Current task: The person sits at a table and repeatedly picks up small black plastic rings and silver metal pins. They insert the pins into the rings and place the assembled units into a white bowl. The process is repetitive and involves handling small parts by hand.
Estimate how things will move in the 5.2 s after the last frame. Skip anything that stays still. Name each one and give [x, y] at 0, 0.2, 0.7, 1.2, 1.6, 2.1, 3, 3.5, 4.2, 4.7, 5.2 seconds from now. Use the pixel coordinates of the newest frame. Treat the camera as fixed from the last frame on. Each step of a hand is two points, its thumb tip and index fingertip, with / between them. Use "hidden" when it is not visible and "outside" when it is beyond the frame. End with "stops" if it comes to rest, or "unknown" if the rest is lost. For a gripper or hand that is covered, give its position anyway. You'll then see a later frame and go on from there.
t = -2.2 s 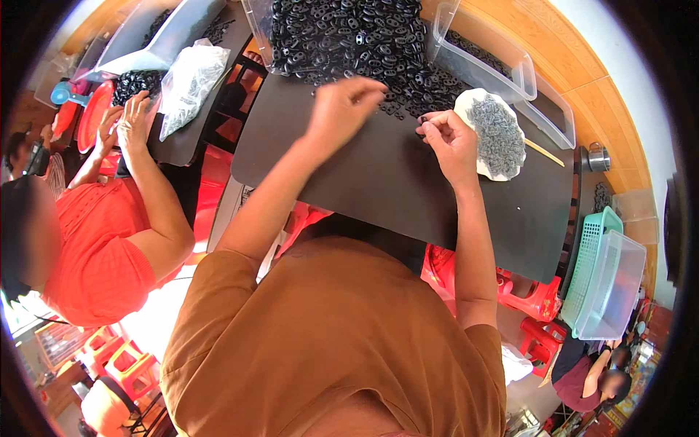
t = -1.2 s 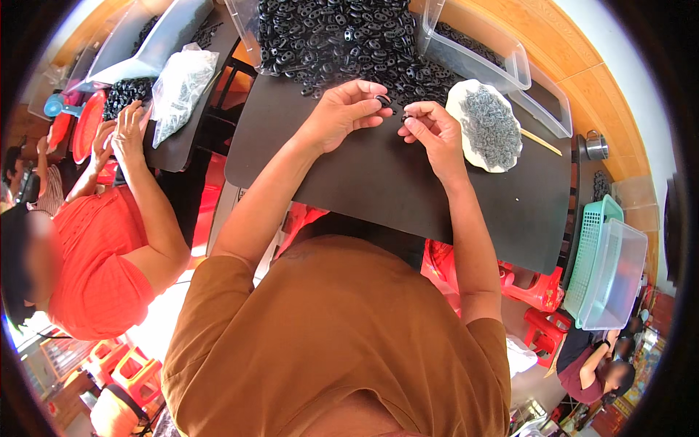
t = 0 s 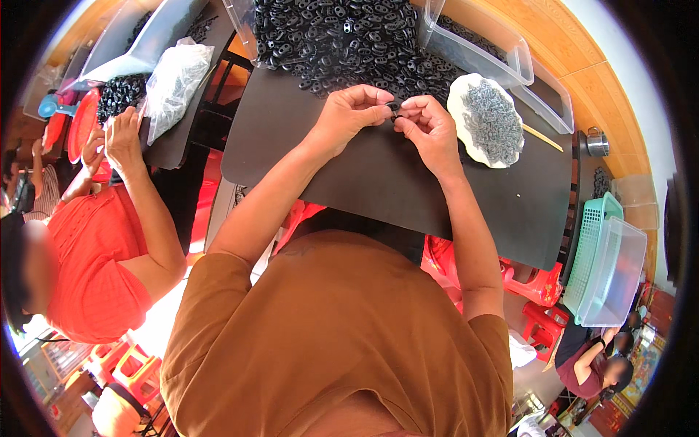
left hand: [387, 110]/[388, 99] [385, 110]/[388, 99] [387, 112]/[389, 102] [385, 110]/[386, 101] [384, 117]/[387, 111] [386, 120]/[390, 114] [390, 117]/[392, 110] [389, 117]/[392, 111] [388, 118]/[390, 114] [387, 114]/[390, 109] [390, 106]/[394, 101]

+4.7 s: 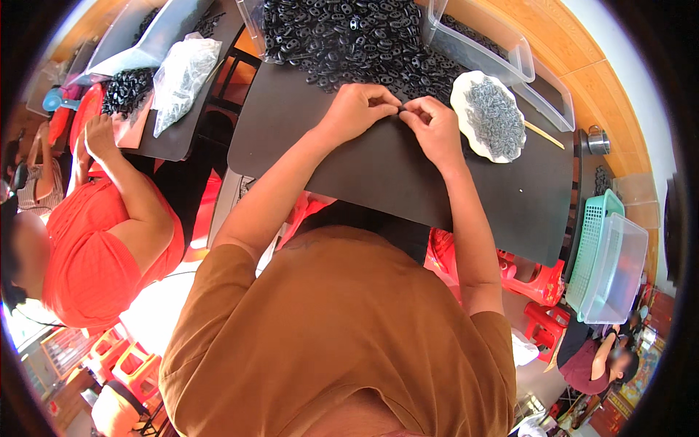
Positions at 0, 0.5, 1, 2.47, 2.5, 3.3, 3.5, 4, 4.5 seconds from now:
black oval plastic ring: [401, 108] [402, 103] [401, 106] [402, 115] [402, 115] [400, 111] [399, 111] [397, 111] [447, 84]
left hand: [391, 110]/[394, 105] [395, 101]/[398, 96] [400, 117]/[400, 101] [397, 121]/[401, 109] [398, 121]/[402, 108] [403, 120]/[404, 105] [402, 120]/[403, 104] [400, 119]/[402, 104] [397, 117]/[402, 95]
right hand: [403, 115]/[406, 110] [403, 110]/[401, 98] [407, 109]/[403, 100] [408, 111]/[409, 113] [408, 111]/[409, 113] [409, 108]/[408, 108] [406, 110]/[408, 110] [405, 110]/[407, 110] [455, 76]/[453, 77]

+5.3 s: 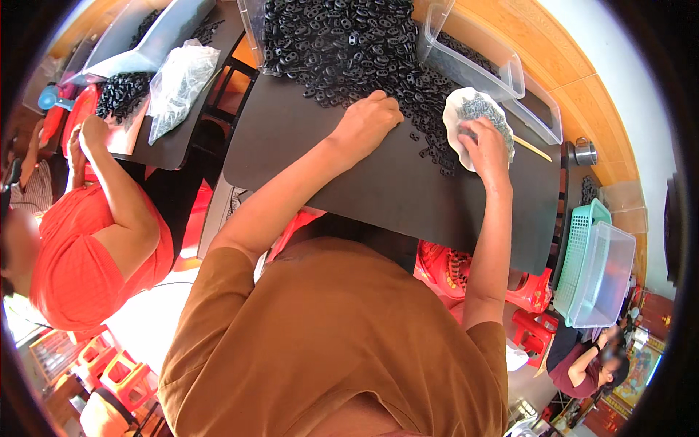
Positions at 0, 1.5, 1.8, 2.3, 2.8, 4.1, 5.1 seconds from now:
small black plastic insert: hidden [405, 111] [405, 117] [407, 111] [408, 115] [406, 109] [389, 125]
left hand: [390, 125]/[396, 118] [400, 114]/[401, 109] [403, 120]/[404, 115] [400, 110]/[403, 108] [403, 117]/[403, 115] [400, 112]/[401, 112] [331, 99]/[331, 85]
right hand: [464, 135]/[464, 128] [407, 115]/[407, 113] [410, 118]/[410, 115] [420, 111]/[419, 109] [414, 114]/[416, 112] [411, 115]/[409, 106] [393, 127]/[391, 114]

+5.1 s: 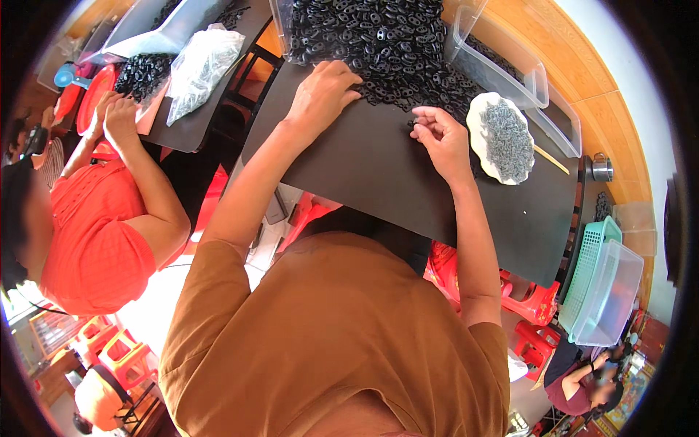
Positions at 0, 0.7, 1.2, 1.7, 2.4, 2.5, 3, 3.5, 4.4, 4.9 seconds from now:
black oval plastic ring: hidden [406, 121] [406, 118] [406, 122] [404, 127] [404, 129] [402, 130] [402, 131] [425, 119] hidden
left hand: [356, 93]/[357, 79] [399, 125]/[401, 118] [399, 125]/[402, 114] [399, 125]/[403, 116] [396, 128]/[401, 121] [395, 128]/[401, 123] [395, 129]/[398, 124] [395, 131]/[397, 128] [393, 116]/[396, 106] [394, 131]/[406, 112]
right hand: [416, 126]/[415, 113] [411, 133]/[414, 117] [409, 135]/[415, 116] [409, 135]/[413, 118] [406, 133]/[411, 122] [405, 133]/[411, 124] [406, 135]/[409, 128] [407, 134]/[410, 128] [429, 125]/[432, 122] [510, 77]/[514, 65]

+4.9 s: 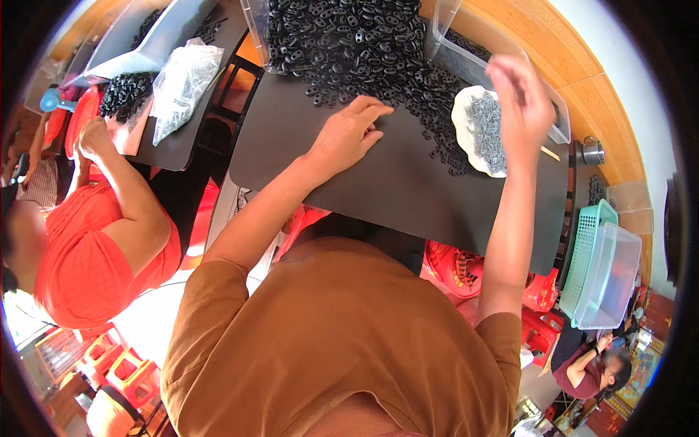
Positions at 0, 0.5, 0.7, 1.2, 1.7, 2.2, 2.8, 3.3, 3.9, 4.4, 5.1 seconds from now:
left hand: [380, 133]/[390, 114] [396, 143]/[406, 128] [384, 148]/[396, 135] [360, 148]/[373, 137] [362, 144]/[370, 127] [311, 104]/[299, 77] stops
right hand: [493, 71]/[497, 58] outside [358, 372]/[342, 381] [485, 125]/[489, 115] [481, 129]/[485, 124] [486, 131]/[486, 126] [492, 127]/[489, 122] [493, 126]/[492, 117] [496, 125]/[498, 121] [494, 129]/[494, 125] [478, 128]/[483, 121]

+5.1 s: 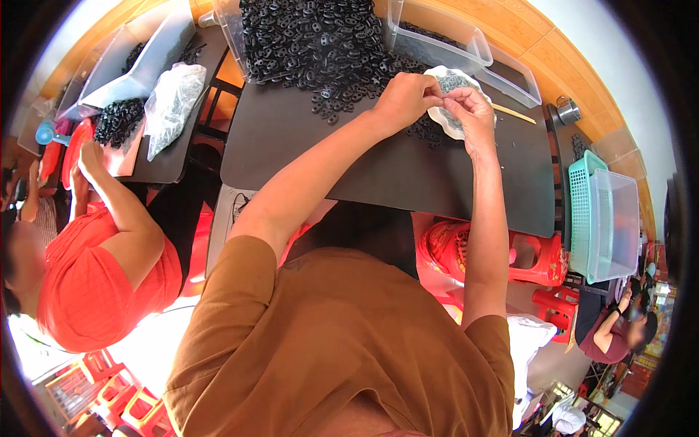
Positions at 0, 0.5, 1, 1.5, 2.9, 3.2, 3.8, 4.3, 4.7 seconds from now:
bunch of silver metal pins: [443, 99] [439, 96] [458, 102] [438, 99] [437, 118] [422, 121] [397, 126] [384, 104] hidden
small black plastic insert: hidden hidden hidden hidden hidden hidden [385, 122] [381, 104] hidden
left hand: [439, 104]/[435, 97] [436, 97]/[432, 97] [398, 91]/[398, 86] [405, 113]/[404, 102] [387, 104]/[391, 94] [363, 135]/[365, 127] [379, 123]/[382, 119] [379, 104]/[381, 102] [372, 101]/[377, 95]
right hand: [445, 101]/[449, 94] [441, 99]/[442, 94] [459, 103]/[458, 99] [442, 98]/[445, 95] [439, 117]/[440, 112] [393, 140]/[393, 135] [399, 129]/[398, 121] [387, 107]/[388, 101] [377, 106]/[373, 97]

